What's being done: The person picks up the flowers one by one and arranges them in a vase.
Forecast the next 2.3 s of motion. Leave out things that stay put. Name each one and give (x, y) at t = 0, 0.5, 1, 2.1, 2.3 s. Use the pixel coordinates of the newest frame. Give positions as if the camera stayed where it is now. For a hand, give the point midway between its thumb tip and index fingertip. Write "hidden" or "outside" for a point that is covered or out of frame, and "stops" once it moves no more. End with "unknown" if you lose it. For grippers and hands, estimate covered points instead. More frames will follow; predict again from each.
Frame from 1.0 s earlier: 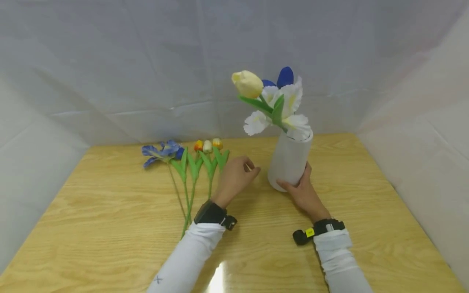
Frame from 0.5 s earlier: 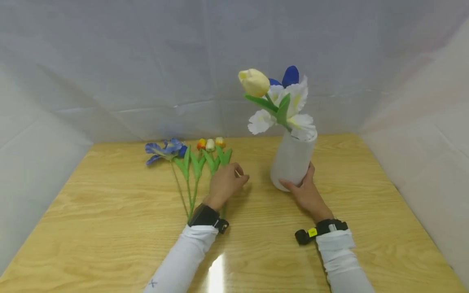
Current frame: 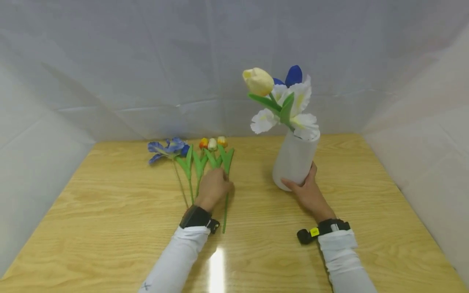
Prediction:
pale yellow tulip: (227, 167) (228, 169) (228, 169) (229, 137) (227, 124)
left hand: (222, 183) (221, 190) (223, 188) (228, 161) (228, 154)

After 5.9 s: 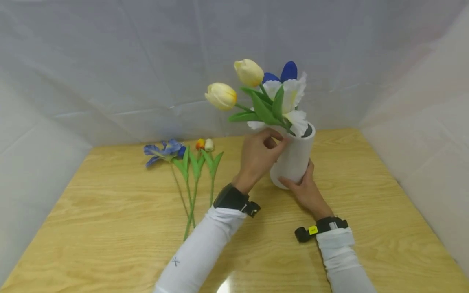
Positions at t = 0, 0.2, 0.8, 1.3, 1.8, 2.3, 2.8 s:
cream white tulip: (213, 169) (213, 169) (213, 169) (213, 169) (211, 173) (214, 167) (204, 139)
left hand: (278, 140) (266, 150) (233, 159) (209, 172) (208, 188) (209, 180) (205, 155)

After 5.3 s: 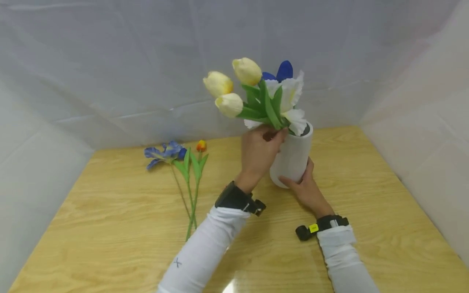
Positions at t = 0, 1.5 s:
left hand: (278, 133) (200, 175)

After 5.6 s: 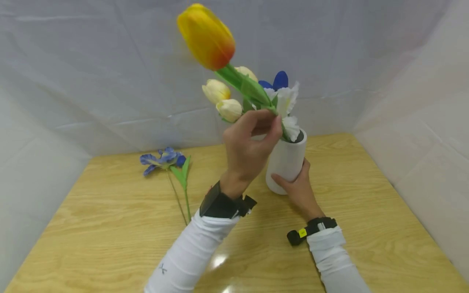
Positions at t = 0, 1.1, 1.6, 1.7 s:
orange-yellow tulip: (253, 91) (271, 121) (282, 128) (282, 128)
left hand: (269, 121) (280, 141) (253, 156) (243, 161)

